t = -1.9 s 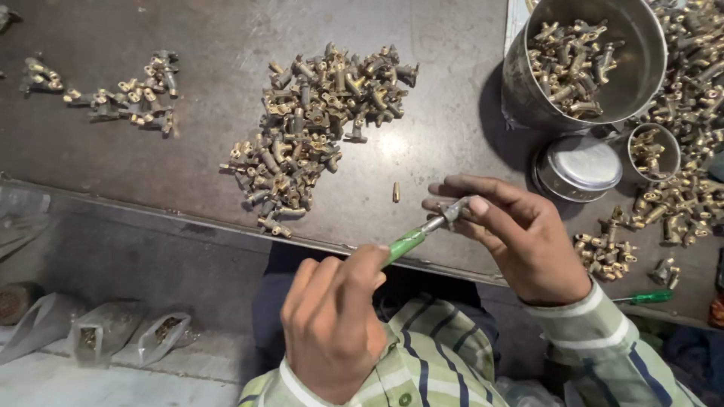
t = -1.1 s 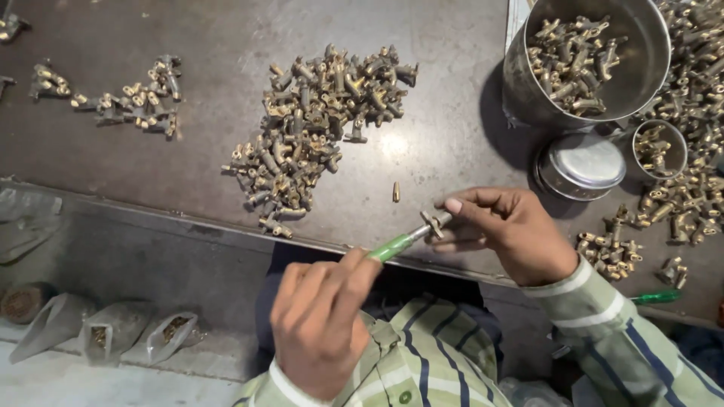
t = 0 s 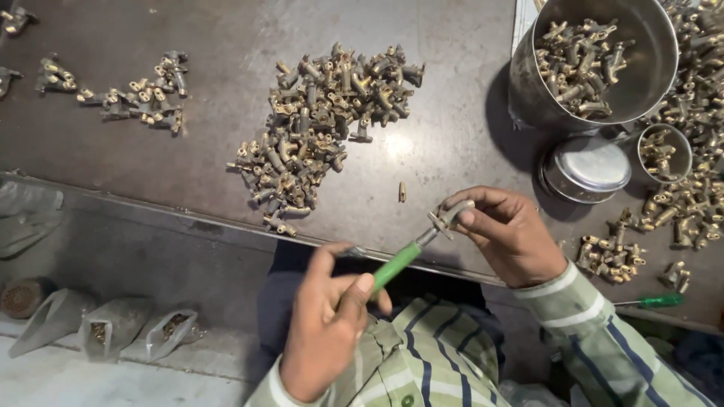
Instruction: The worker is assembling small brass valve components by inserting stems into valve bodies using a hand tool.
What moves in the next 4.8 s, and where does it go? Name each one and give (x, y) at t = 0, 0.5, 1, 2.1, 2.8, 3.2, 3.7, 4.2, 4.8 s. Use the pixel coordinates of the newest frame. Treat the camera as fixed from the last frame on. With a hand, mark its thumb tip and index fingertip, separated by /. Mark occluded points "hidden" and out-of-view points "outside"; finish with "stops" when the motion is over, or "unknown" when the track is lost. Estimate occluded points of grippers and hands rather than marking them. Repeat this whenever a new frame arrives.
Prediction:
green-handled hand tool: (395, 266) (393, 258) (390, 260) (362, 256) (327, 255) (349, 237) (381, 240) (312, 295) (413, 257)
small brass valve body: (413, 75) (413, 75) (413, 75) (413, 75) (415, 75) (435, 134) (422, 212) (339, 255) hidden
left hand: (367, 280)/(359, 250) (374, 276)/(363, 243) (378, 272)/(363, 237) (352, 270)/(328, 238) (318, 268)/(296, 241) (339, 249)/(317, 221) (375, 271)/(386, 228) (305, 311)/(287, 284) (402, 263)/(383, 221)
right hand: (466, 215)/(451, 203) (469, 204)/(457, 197) (467, 199)/(445, 186) (723, 55)/(700, 66) (427, 73)/(428, 51) (452, 122)/(453, 125) (415, 206)/(412, 209) (394, 207)/(382, 206) (436, 234)/(409, 226)

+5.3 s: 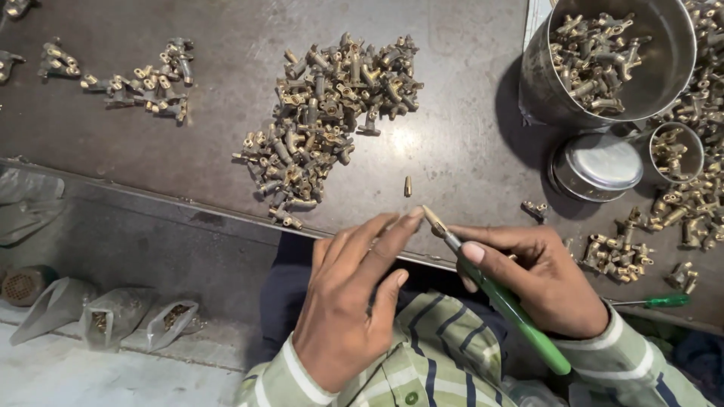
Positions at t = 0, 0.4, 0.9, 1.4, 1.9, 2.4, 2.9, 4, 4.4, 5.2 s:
green-handled hand tool: (501, 298) (505, 301) (441, 245) (397, 249) (396, 246) (393, 244) (393, 239) (410, 258) (402, 256) (397, 241)
small brass valve body: hidden hidden hidden (479, 188) (458, 209) (441, 222) (457, 206) (456, 209) (484, 174) (451, 207)
left hand: (400, 277)/(414, 210) (380, 265)/(412, 205) (435, 281)/(394, 206) (381, 267)/(367, 244) (370, 264)/(368, 236) (355, 269)/(368, 246) (355, 261)/(362, 235) (387, 270)/(382, 241) (390, 267)/(378, 236) (375, 264)/(375, 238)
right hand: (472, 253)/(445, 232) (476, 250)/(447, 234) (446, 209)/(434, 202) (508, 168)/(483, 164) (487, 197)/(463, 192) (459, 196)/(445, 212) (479, 175)/(452, 189) (478, 197)/(463, 193) (506, 173)/(486, 174) (484, 199)/(460, 204)

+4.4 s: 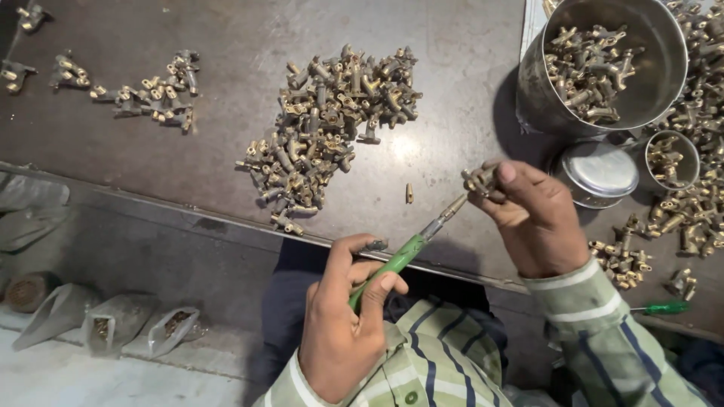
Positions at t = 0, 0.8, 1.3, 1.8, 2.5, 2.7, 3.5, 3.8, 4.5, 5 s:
green-handled hand tool: (398, 261) (393, 245) (399, 267) (390, 254) (385, 265) (372, 253) (336, 251) (330, 245) (380, 245) (338, 287)
small brass valve body: (478, 181) (447, 213) (448, 220) (441, 218) (441, 229) (520, 151) hidden hidden hidden hidden
small brass valve body: hidden hidden hidden hidden hidden hidden (422, 103) (425, 113) (415, 195) (367, 249)
left hand: (387, 272)/(375, 241) (372, 269)/(372, 243) (381, 281)/(374, 248) (372, 278)/(371, 247) (370, 275)/(356, 236) (363, 265)/(344, 224) (326, 261)/(307, 235) (325, 255)/(303, 228) (365, 253)/(355, 226) (327, 298)/(315, 276)
right hand: (501, 179)/(482, 181) (479, 205)/(456, 210) (462, 227)/(449, 209) (458, 213)/(442, 201) (457, 232)/(452, 215) (541, 148)/(544, 135) (422, 95)/(422, 83) (428, 115)/(435, 110) (424, 221)/(423, 207) (422, 212)/(412, 207)

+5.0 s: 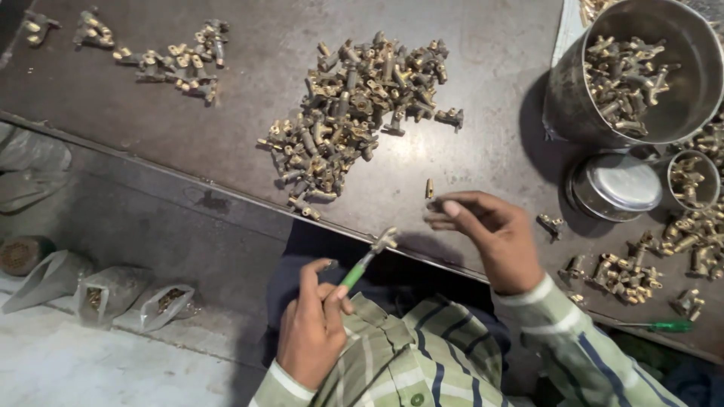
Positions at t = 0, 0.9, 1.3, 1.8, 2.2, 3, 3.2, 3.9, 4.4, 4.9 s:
green-handled hand tool: (352, 277) (488, 280) (523, 314) (467, 256) (403, 238) (400, 251) (416, 238) (419, 263) (433, 238) (417, 256)
small brass valve body: (384, 241) hidden hidden hidden (491, 193) (466, 221) (463, 210) (475, 214) (477, 208) (489, 214)
left hand: (340, 287)/(329, 264) (446, 280)/(411, 204) (408, 270)/(446, 205) (459, 282)/(416, 207) (378, 255)/(367, 224) (369, 262)/(363, 220) (373, 256)/(389, 228) (396, 274)/(396, 249) (422, 249)/(417, 219) (404, 262)/(391, 223)
right hand: (446, 209)/(434, 203) (480, 240)/(459, 222) (490, 263)/(459, 237) (475, 209)/(456, 202) (521, 179)/(494, 171) (492, 209)/(478, 185) (488, 204)/(472, 195) (495, 212)/(482, 207) (502, 203)/(489, 197) (522, 204)/(493, 203)

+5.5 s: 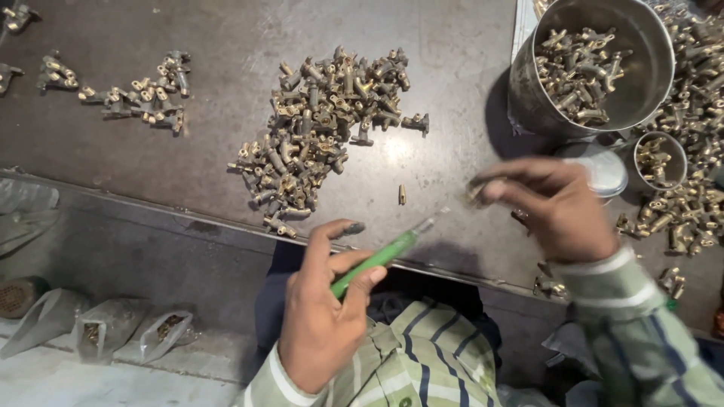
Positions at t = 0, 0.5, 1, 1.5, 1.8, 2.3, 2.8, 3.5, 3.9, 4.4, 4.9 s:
green-handled hand tool: (379, 259) (357, 258) (344, 251) (405, 233) (379, 245) (328, 308) (370, 278) (496, 312) (508, 322) (505, 313) (497, 310)
small brass valve body: (416, 123) (416, 123) (438, 161) (436, 198) (409, 213) (377, 261) (425, 218) hidden hidden hidden hidden
left hand: (372, 267)/(349, 226) (351, 267)/(329, 234) (338, 260)/(315, 230) (385, 269)/(390, 228) (365, 281)/(375, 239) (319, 319)/(303, 293) (356, 292)/(340, 257) (380, 278)/(391, 215) (361, 255)/(405, 214) (404, 284)/(415, 208) (377, 277)/(411, 214)
right hand: (491, 192)/(482, 180) (468, 125)/(469, 115) (436, 147)/(434, 145) (440, 182)/(444, 190) (411, 199)/(418, 205) (425, 212)/(416, 216) (426, 216)/(417, 199) (461, 268)/(440, 238) (470, 270)/(446, 247) (476, 259)/(437, 241) (470, 249)/(430, 235)

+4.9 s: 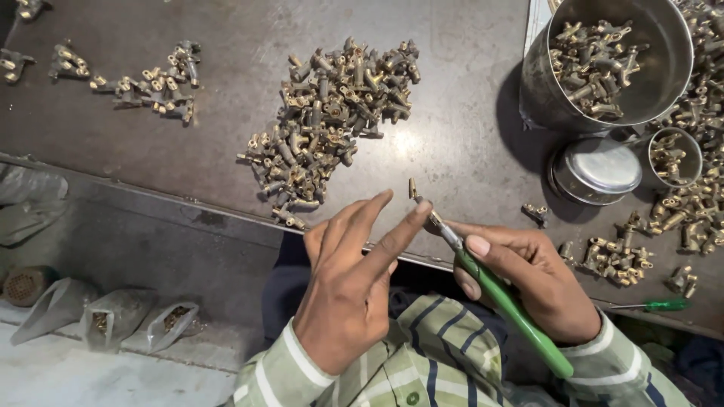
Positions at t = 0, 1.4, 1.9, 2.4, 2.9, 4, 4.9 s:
green-handled hand tool: (507, 304) (390, 252) (406, 260) (419, 249) (405, 256) (399, 262) (374, 249)
small brass valve body: hidden (459, 215) (464, 211) (467, 207) (485, 203) (476, 221) hidden
left hand: (386, 268)/(422, 205) (361, 267)/(357, 226) (382, 267)/(381, 241) (394, 266)/(392, 229) (400, 257)/(388, 217) (390, 267)/(379, 224) (369, 257)/(348, 221)
right hand: (481, 242)/(439, 228) (482, 218)/(468, 206) (483, 208)/(466, 198) (490, 196)/(474, 193) (500, 205)/(485, 199) (529, 216)/(484, 220) (716, 81)/(704, 68)

